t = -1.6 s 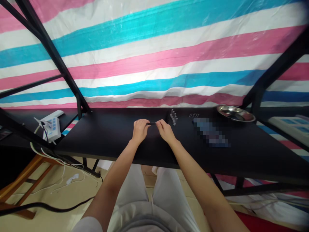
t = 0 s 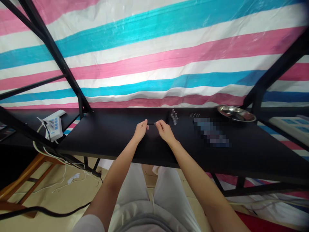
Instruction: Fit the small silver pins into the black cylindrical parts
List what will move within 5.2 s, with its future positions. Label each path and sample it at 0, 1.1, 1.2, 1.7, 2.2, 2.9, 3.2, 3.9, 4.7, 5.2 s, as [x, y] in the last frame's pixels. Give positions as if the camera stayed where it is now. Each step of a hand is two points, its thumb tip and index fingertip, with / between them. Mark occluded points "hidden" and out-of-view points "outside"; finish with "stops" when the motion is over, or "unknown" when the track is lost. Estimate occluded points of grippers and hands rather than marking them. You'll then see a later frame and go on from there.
black cylindrical part: [151, 124] [147, 123] [147, 123] [147, 124] [151, 125] [156, 127] [169, 121] stops
small silver pin: hidden [152, 122] [152, 122] [152, 125] [151, 122] hidden hidden [174, 126] [177, 126] [177, 126]
left hand: [147, 119]/[147, 129] [143, 119]/[143, 128] [143, 118]/[143, 128] [143, 119]/[144, 127] [148, 122]/[145, 129] [149, 124]/[149, 130] [148, 124]/[148, 130] [148, 125]/[147, 130] [148, 125]/[149, 129] [163, 130]/[169, 121]
right hand: [157, 123]/[156, 127] [157, 124]/[155, 122] [156, 124]/[155, 122] [153, 127]/[152, 125] [154, 126]/[153, 124] [157, 128]/[157, 129] [168, 125]/[169, 127] [174, 127]/[173, 126] [174, 127]/[178, 125] [175, 127]/[177, 126]

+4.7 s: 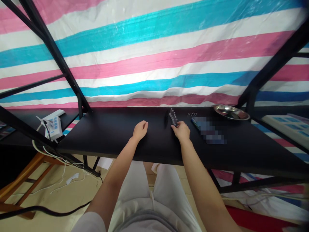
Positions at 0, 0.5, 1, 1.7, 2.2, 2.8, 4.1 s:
black cylindrical part: [166, 119] [166, 119] [162, 123] [147, 121] [150, 123] [150, 124] [154, 127]
small silver pin: [175, 124] [176, 124] [176, 124] [175, 123] [159, 124] [158, 125] [157, 127]
left hand: [148, 123]/[148, 127] [163, 128]/[168, 120] [163, 124]/[162, 123] [147, 122]/[147, 121] [150, 123]/[150, 123] [151, 123]/[151, 122] [155, 128]/[156, 127]
right hand: [172, 126]/[176, 123] [173, 126]/[176, 124] [173, 125]/[176, 125] [174, 125]/[174, 126] [160, 127]/[160, 128] stops

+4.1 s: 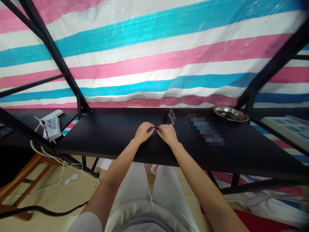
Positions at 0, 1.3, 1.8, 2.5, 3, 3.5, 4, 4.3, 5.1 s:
black cylindrical part: [153, 128] [131, 119] stops
black cylindrical part: hidden hidden hidden hidden [166, 119] [159, 123] [150, 123] stops
small silver pin: hidden [173, 122] [173, 122] [173, 122] [174, 123] [173, 122] [167, 124] [165, 125] [161, 124]
left hand: [154, 129]/[155, 128] [132, 121]/[132, 121] [132, 121]/[131, 121] [146, 122]/[146, 119] [165, 126]/[168, 119] [159, 124]/[159, 123] [151, 124]/[150, 124] stops
right hand: [158, 130]/[158, 131] [159, 126]/[157, 123] [180, 117]/[181, 115] [172, 125]/[174, 124] [172, 124]/[174, 124] [173, 124]/[172, 125] [170, 127]/[168, 123] [166, 127]/[162, 126] [166, 127]/[164, 126]

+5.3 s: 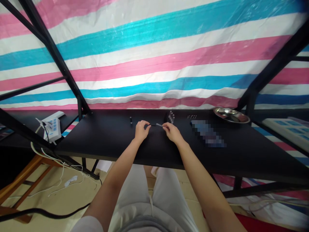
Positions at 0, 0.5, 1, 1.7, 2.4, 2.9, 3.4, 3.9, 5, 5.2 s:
black cylindrical part: [151, 125] [150, 125] [153, 125] [153, 128] [153, 126] [135, 119] stops
left hand: [149, 126]/[149, 125] [149, 125]/[149, 125] [151, 126]/[151, 125] [152, 129]/[152, 128] [153, 126]/[153, 125] [137, 116]/[135, 116] [134, 117]/[134, 117] [133, 117]/[134, 117] [166, 125]/[170, 116] [165, 122]/[166, 120]
right hand: [164, 128]/[162, 127] [163, 128]/[160, 127] [162, 127]/[159, 125] [160, 129]/[157, 127] [158, 131]/[157, 125] [160, 130]/[158, 125] [160, 129]/[158, 125] [161, 129]/[158, 125] [169, 128]/[171, 123] [168, 127]/[169, 123]

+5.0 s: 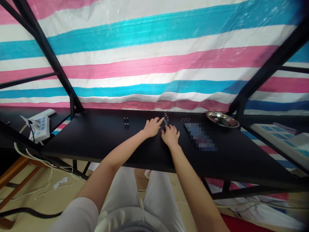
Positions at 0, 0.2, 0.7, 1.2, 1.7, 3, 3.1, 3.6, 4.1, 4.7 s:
black cylindrical part: [162, 121] [159, 122] [143, 128] [142, 123] [144, 124] [133, 119] [132, 120] stops
small silver pin: [167, 123] [167, 123] [165, 124] [152, 123] [150, 126] hidden hidden hidden hidden hidden
left hand: [160, 127]/[164, 119] [158, 125]/[160, 123] [145, 128]/[145, 127] [140, 124]/[140, 124] [141, 125]/[141, 124] [132, 117]/[134, 116] [131, 117]/[132, 117] [130, 118]/[130, 118] [130, 119]/[130, 118] [147, 116]/[150, 110]
right hand: [163, 130]/[164, 126] [161, 130]/[163, 125] [160, 129]/[163, 125] [157, 127]/[155, 125] [155, 127]/[155, 127] [153, 130]/[152, 126] [153, 131]/[152, 126] [153, 131]/[151, 127] [153, 131]/[151, 127] [162, 129]/[163, 125]

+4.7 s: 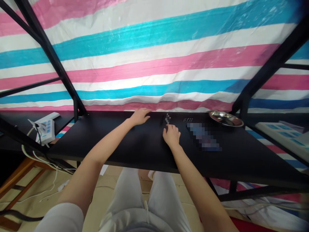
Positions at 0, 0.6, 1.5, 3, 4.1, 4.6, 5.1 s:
black cylindrical part: hidden [163, 121] [149, 127] [151, 127] [152, 129] [140, 119] [137, 122]
small silver pin: [168, 122] [168, 122] [164, 126] [158, 126] [156, 129] hidden hidden
left hand: [149, 117]/[152, 111] [160, 124]/[162, 121] [149, 128]/[150, 125] [149, 129]/[149, 127] [152, 129]/[152, 128] [140, 118]/[140, 118] [138, 118]/[137, 119]
right hand: [165, 129]/[165, 126] [162, 128]/[166, 124] [160, 131]/[161, 126] [163, 124]/[163, 125] [158, 128]/[155, 128] stops

